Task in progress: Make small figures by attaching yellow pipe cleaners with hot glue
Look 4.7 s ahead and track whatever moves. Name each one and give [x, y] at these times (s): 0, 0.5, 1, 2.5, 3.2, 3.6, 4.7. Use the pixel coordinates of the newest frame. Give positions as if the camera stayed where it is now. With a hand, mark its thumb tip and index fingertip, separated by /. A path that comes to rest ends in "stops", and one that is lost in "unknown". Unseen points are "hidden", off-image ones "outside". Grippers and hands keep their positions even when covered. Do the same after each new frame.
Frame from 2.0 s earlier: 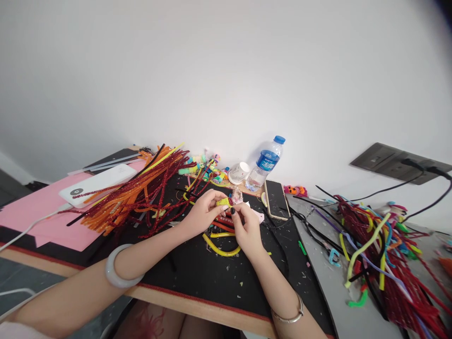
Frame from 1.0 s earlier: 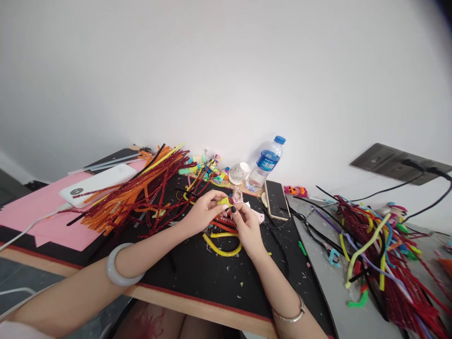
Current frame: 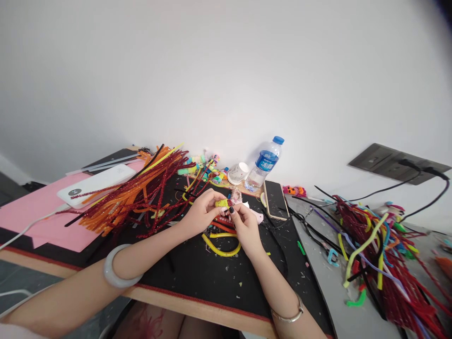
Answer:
small coiled yellow pipe cleaner figure: [222, 203] [223, 202] [223, 202] [227, 209] [226, 205] [226, 204] [200, 179]
left hand: [224, 208]/[225, 203] [225, 207]/[225, 199] [224, 208]/[225, 201] [228, 208]/[230, 203] [228, 209]/[229, 199] [228, 208]/[229, 197] [203, 181]/[198, 172]
right hand: [232, 209]/[230, 216] [231, 208]/[230, 214] [231, 209]/[231, 215] [235, 208]/[235, 218] [233, 210]/[232, 216] [235, 208]/[232, 214] [219, 209]/[214, 201]

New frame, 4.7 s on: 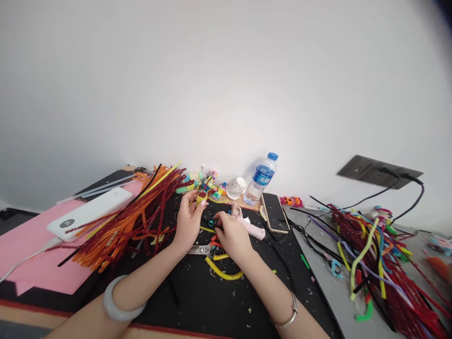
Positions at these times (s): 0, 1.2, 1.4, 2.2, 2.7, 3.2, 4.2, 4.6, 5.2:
small coiled yellow pipe cleaner figure: [201, 200] [193, 196] [192, 196] [200, 199] [210, 212] [206, 212] hidden hidden hidden
long yellow pipe cleaner: [210, 231] [204, 228] [204, 220] [239, 195] [250, 218] [247, 207] [247, 217] [248, 218] [234, 238]
left hand: [204, 201]/[199, 192] [195, 197]/[191, 189] [195, 198]/[191, 190] [201, 199]/[197, 192] [213, 216]/[215, 208] [206, 212]/[215, 207] [221, 219]/[224, 217] [227, 226]/[225, 231] [229, 231]/[227, 235]
right hand: [221, 228]/[216, 220] [210, 230]/[206, 226] [215, 222]/[209, 219] [270, 202]/[272, 203] [283, 204]/[284, 207] [282, 206]/[282, 208] [280, 207]/[279, 210] [284, 207]/[278, 208] [245, 221]/[242, 223]

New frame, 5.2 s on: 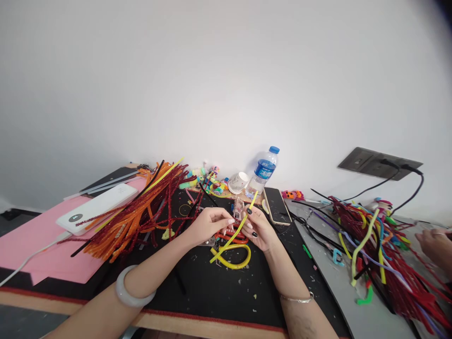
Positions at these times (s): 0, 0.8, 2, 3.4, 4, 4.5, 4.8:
left hand: [234, 222]/[232, 227] [221, 202]/[225, 221] [232, 217]/[229, 211] [226, 213]/[219, 214] [227, 210]/[226, 207] [220, 200]/[216, 215] [220, 204]/[222, 198]

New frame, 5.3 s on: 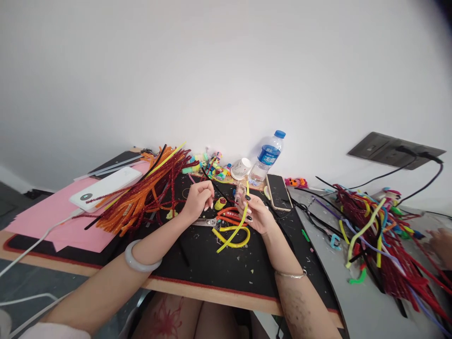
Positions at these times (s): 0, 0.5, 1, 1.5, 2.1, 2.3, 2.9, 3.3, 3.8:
long yellow pipe cleaner: [242, 220] [255, 215] [237, 218] [253, 185] [269, 217] [269, 217] [276, 203] [284, 203] [291, 207]
left hand: [210, 196]/[211, 198] [222, 186]/[224, 195] [220, 184]/[223, 184] [210, 177]/[209, 179] [226, 191]/[228, 192] [226, 190]/[227, 194] [229, 194]/[223, 201] [237, 219]/[227, 222] [231, 203]/[230, 204]
right hand: [246, 201]/[247, 204] [248, 200]/[252, 211] [240, 217]/[245, 229] [253, 196]/[251, 186] [237, 201]/[239, 200] [239, 196]/[238, 198] [239, 195]/[239, 206] [234, 198]/[239, 214] [240, 194]/[238, 211]

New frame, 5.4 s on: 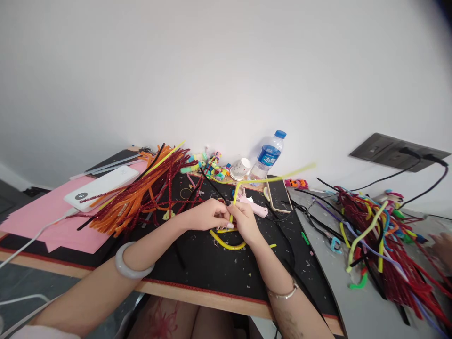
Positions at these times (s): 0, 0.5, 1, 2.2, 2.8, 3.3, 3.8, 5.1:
long yellow pipe cleaner: [263, 181] [278, 202] [278, 202] [283, 202] [277, 210] [266, 208] [254, 207] [259, 205]
left hand: [233, 224]/[224, 226] [229, 205]/[232, 204] [229, 205]/[233, 211] [235, 214]/[231, 210] [229, 206]/[233, 207] [231, 204]/[232, 196] [226, 194]/[224, 201] [227, 197]/[222, 204]
right hand: [229, 203]/[234, 218] [240, 195]/[242, 210] [240, 195]/[241, 211] [240, 196]/[240, 211] [237, 196]/[239, 213] [240, 194]/[238, 207] [233, 198]/[228, 211] [237, 196]/[236, 213]

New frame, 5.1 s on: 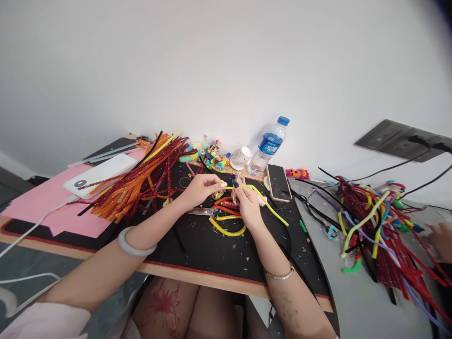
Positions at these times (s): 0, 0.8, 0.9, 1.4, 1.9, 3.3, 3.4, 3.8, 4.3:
long yellow pipe cleaner: [258, 194] [257, 189] [256, 189] [271, 201] [256, 194] [256, 187] [257, 187] [255, 184] [263, 186]
left hand: [227, 185]/[222, 192] [226, 191]/[228, 187] [226, 190]/[228, 185] [226, 193]/[232, 193] [227, 185]/[229, 184] [228, 185]/[223, 192] [228, 187]/[221, 194] [233, 212]/[224, 212] [228, 186]/[224, 192]

